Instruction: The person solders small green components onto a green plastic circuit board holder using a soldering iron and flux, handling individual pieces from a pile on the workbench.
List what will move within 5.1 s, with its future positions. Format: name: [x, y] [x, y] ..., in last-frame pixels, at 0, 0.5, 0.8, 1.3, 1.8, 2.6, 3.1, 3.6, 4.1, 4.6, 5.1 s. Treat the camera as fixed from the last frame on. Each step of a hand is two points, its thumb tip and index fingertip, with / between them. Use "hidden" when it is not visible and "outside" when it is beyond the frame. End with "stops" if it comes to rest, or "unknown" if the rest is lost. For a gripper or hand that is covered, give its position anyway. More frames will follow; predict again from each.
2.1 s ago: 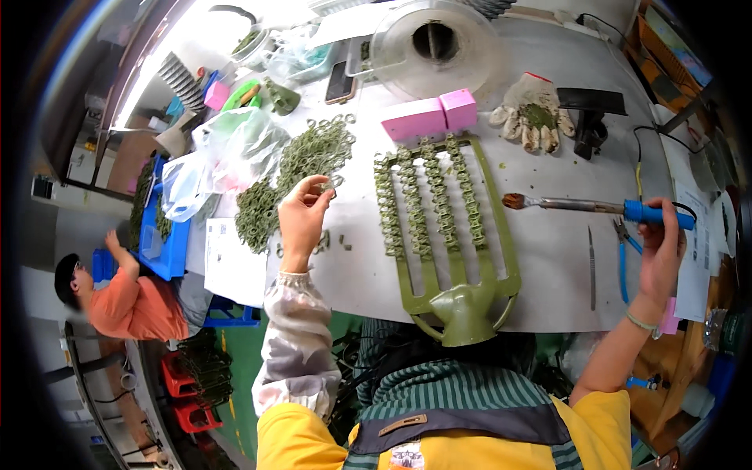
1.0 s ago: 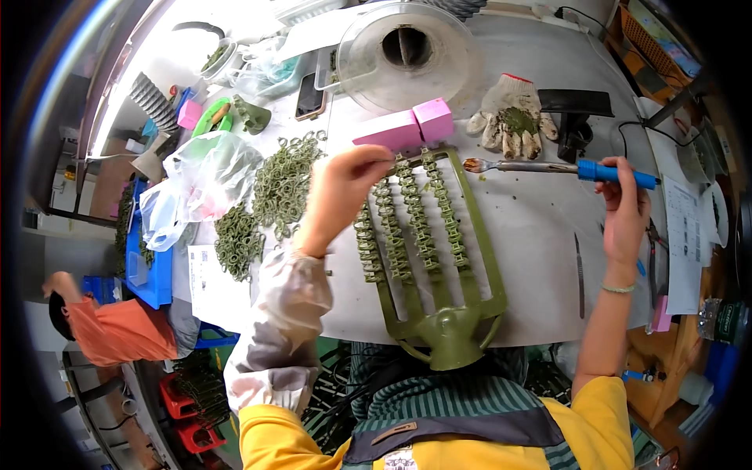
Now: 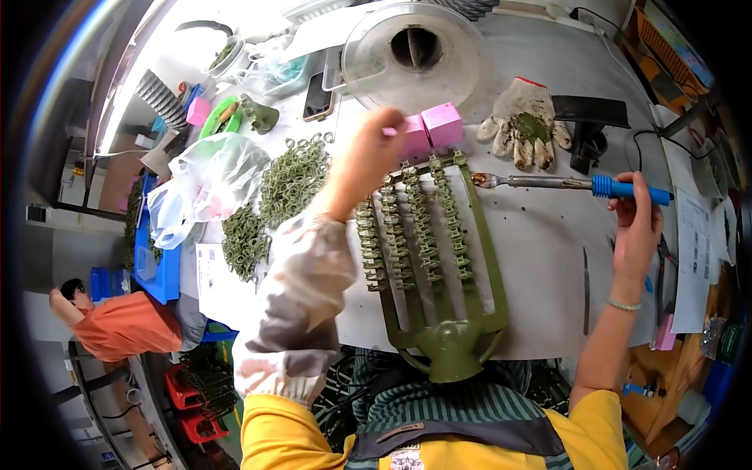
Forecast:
blue-handled soldering iron: [573, 183] [571, 189] [570, 186] [556, 174] [568, 190] [576, 195] [564, 185] [576, 196] [575, 203] [575, 198] [562, 188]
small green ring: hidden hidden [386, 166] [455, 165] hidden hidden hidden hidden hidden hidden hidden
small green ring: hidden hidden hidden hidden hidden [363, 177] [461, 178] hidden hidden hidden hidden
small green ring: hidden hidden hidden hidden hidden hidden hidden hidden [311, 207] [442, 185] [465, 189]
left hand: [398, 136]/[395, 129] [316, 175]/[309, 168] [382, 169]/[384, 155] [460, 167]/[462, 157] [357, 146]/[354, 144] [362, 183]/[364, 170] [462, 179]/[464, 170] [456, 167]/[453, 154] [315, 206]/[307, 201] [442, 193]/[444, 180] [465, 188]/[465, 183]
right hand: [636, 177]/[622, 177] [642, 183]/[626, 183] [636, 179]/[623, 181] [610, 164]/[594, 166] [638, 181]/[624, 183] [646, 188]/[630, 188] [623, 174]/[607, 176] [641, 186]/[628, 189] [646, 191]/[630, 196] [640, 187]/[625, 187] [620, 177]/[603, 180]

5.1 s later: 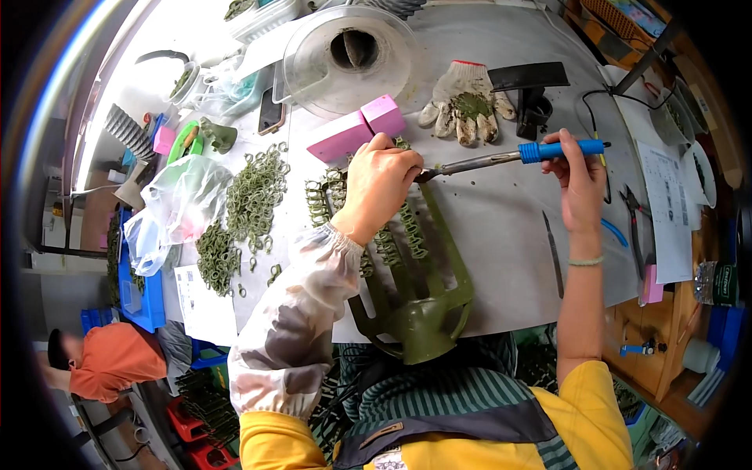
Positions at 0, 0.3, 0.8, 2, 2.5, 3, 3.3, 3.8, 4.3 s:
blue-handled soldering iron: [511, 156] [530, 169] [531, 176] [516, 163] [538, 181] [541, 184] [543, 185] [542, 183] [527, 174]
small green ring: hidden hidden hidden hidden hidden [266, 215] [283, 223] [343, 189] [427, 191]
left hand: [417, 172]/[417, 167] [408, 165]/[407, 155] [269, 241]/[266, 233] [422, 180]/[423, 174] [298, 174]/[297, 168] [271, 222]/[265, 214] [277, 220]/[278, 213] [340, 196]/[340, 187] [427, 192]/[428, 184]
right hand: [568, 135]/[552, 142] [596, 145]/[584, 151] [599, 151]/[585, 156] [571, 141]/[557, 148] [607, 154]/[591, 160] [611, 159]/[596, 164] [613, 161]/[599, 164] [610, 159]/[595, 163] [585, 152]/[570, 159]

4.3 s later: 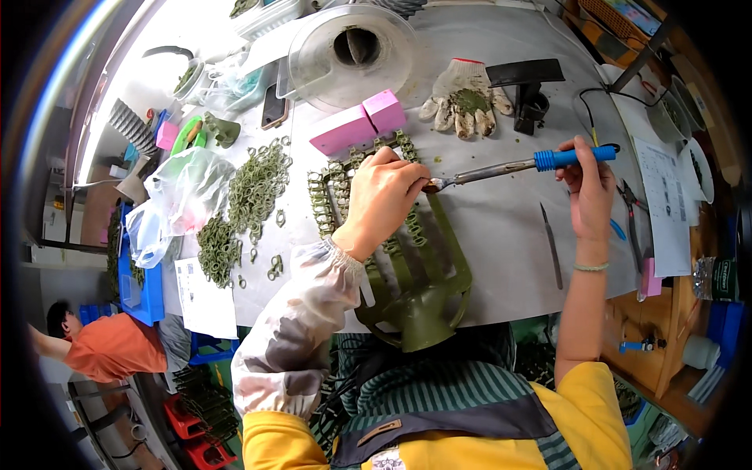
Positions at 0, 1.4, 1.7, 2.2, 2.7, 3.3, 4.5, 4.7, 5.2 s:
blue-handled soldering iron: [523, 164] [533, 177] [522, 173] [545, 188] [547, 189] [550, 190] [553, 189] [555, 191] [541, 187]
small green ring: hidden hidden hidden hidden hidden [275, 218] [292, 218] [289, 218] [427, 197]
left hand: [424, 182]/[426, 175] [418, 194]/[417, 184] [426, 190]/[426, 184] [289, 184]/[287, 180] [264, 221]/[257, 212] [271, 214]/[273, 207] [291, 225]/[284, 219] [286, 222]/[282, 211] [425, 205]/[428, 192]
right hand: [579, 142]/[565, 149] [599, 153]/[586, 158] [580, 148]/[567, 158] [613, 160]/[602, 164] [616, 163]/[604, 167] [619, 166]/[607, 168] [624, 167]/[611, 169] [625, 170]/[612, 171] [606, 161]/[592, 168]

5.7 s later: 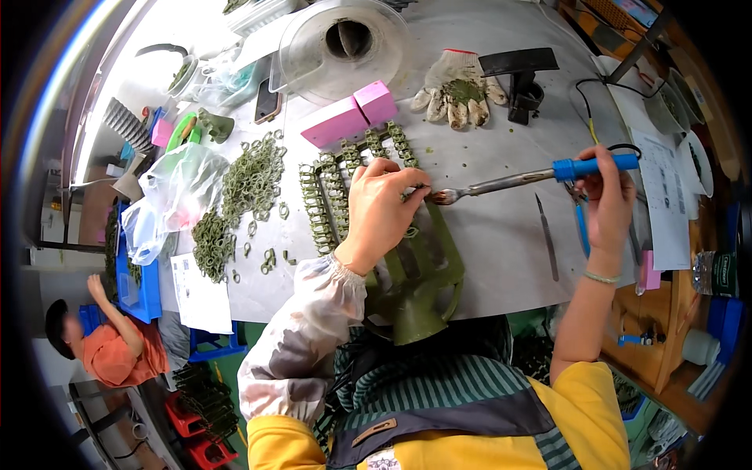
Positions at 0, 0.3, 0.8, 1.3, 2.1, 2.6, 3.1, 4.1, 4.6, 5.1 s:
blue-handled soldering iron: [536, 176] [550, 185] [550, 187] [532, 181] [549, 192] [556, 192] [540, 187] [558, 201] [556, 200] [542, 195]
small green ring: hidden hidden [294, 191] [432, 197] hidden hidden hidden hidden hidden hidden
small green ring: hidden hidden hidden hidden [249, 223] [337, 199] [442, 210] hidden hidden hidden
small green ring: hidden hidden hidden hidden hidden hidden hidden [269, 204] [406, 223] [439, 218]
left hand: [424, 193]/[427, 181] [326, 159]/[324, 152] [303, 198]/[299, 183] [432, 202]/[435, 191] [254, 222]/[249, 217] [330, 212]/[335, 200] [439, 213]/[439, 205] [269, 208]/[262, 203] [400, 227]/[402, 214] [442, 222]/[443, 210]
right hand: [602, 151]/[588, 156] [623, 160]/[610, 163] [624, 161]/[611, 165] [597, 155]/[583, 162] [623, 166]/[610, 168] [628, 169]/[615, 171] [604, 159]/[589, 166] [631, 173]/[616, 178] [627, 172]/[613, 177] [608, 166]/[592, 173]

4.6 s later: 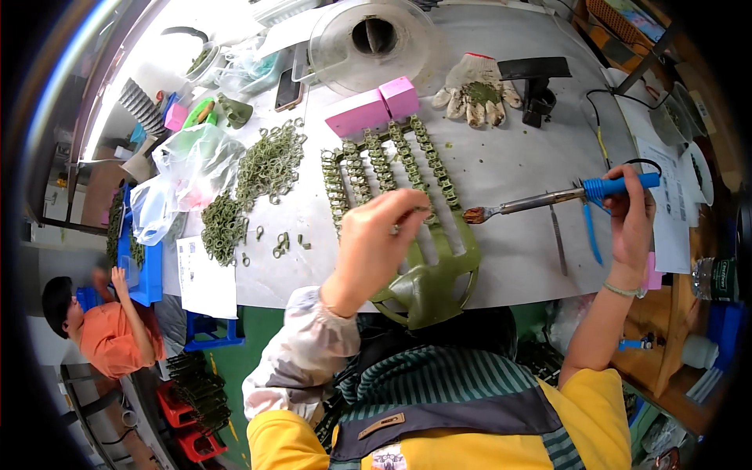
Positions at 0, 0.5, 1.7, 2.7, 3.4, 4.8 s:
blue-handled soldering iron: [563, 196] [550, 190] [572, 214] [507, 233] [455, 233] [463, 236]
small green ring: [423, 210] [454, 208] hidden hidden hidden hidden
small green ring: hidden hidden hidden [280, 244] [366, 250] hidden
small green ring: hidden hidden hidden hidden [274, 259] [364, 262]
left hand: [417, 214]/[419, 201] [455, 212]/[458, 200] [293, 247]/[294, 242] [278, 243]/[277, 234] [359, 250]/[360, 241] [365, 260]/[368, 250]
right hand: [629, 170]/[616, 175] [612, 164]/[597, 171] [656, 193]/[640, 197] [598, 197]/[578, 207] [522, 202]/[507, 214] [530, 201]/[517, 215]

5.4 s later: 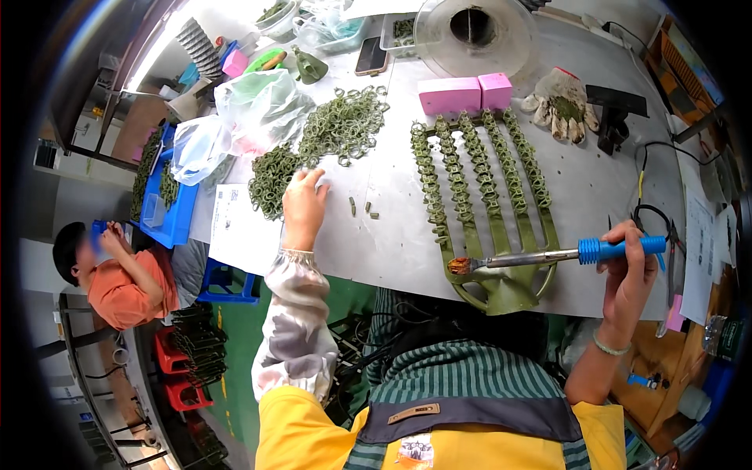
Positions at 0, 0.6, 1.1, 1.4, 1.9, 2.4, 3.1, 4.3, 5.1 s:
blue-handled soldering iron: [559, 255] [564, 247] [560, 248] [568, 256] [581, 244] [566, 227] [582, 247] [590, 249] [569, 233]
small green ring: [364, 211] [424, 243] [450, 253] hidden hidden hidden hidden hidden hidden
small green ring: [299, 217] [299, 217] [299, 217] [322, 215] [370, 212] [476, 230] hidden hidden hidden
small green ring: hidden hidden hidden hidden hidden hidden hidden [342, 170] [470, 238]
left hand: [327, 184]/[326, 176] [414, 244]/[419, 235] [443, 251]/[447, 242] [315, 214]/[321, 201] [366, 214]/[368, 206] [467, 228]/[471, 221] [302, 197]/[290, 180] [348, 176]/[343, 179] [466, 239]/[470, 229]
right hand: [634, 231]/[616, 243] [636, 228]/[618, 237] [626, 225]/[611, 235] [642, 230]/[624, 243] [651, 228]/[635, 236] [628, 212]/[615, 216] [658, 229]/[643, 236] [666, 233]/[650, 240] [631, 213]/[617, 218]

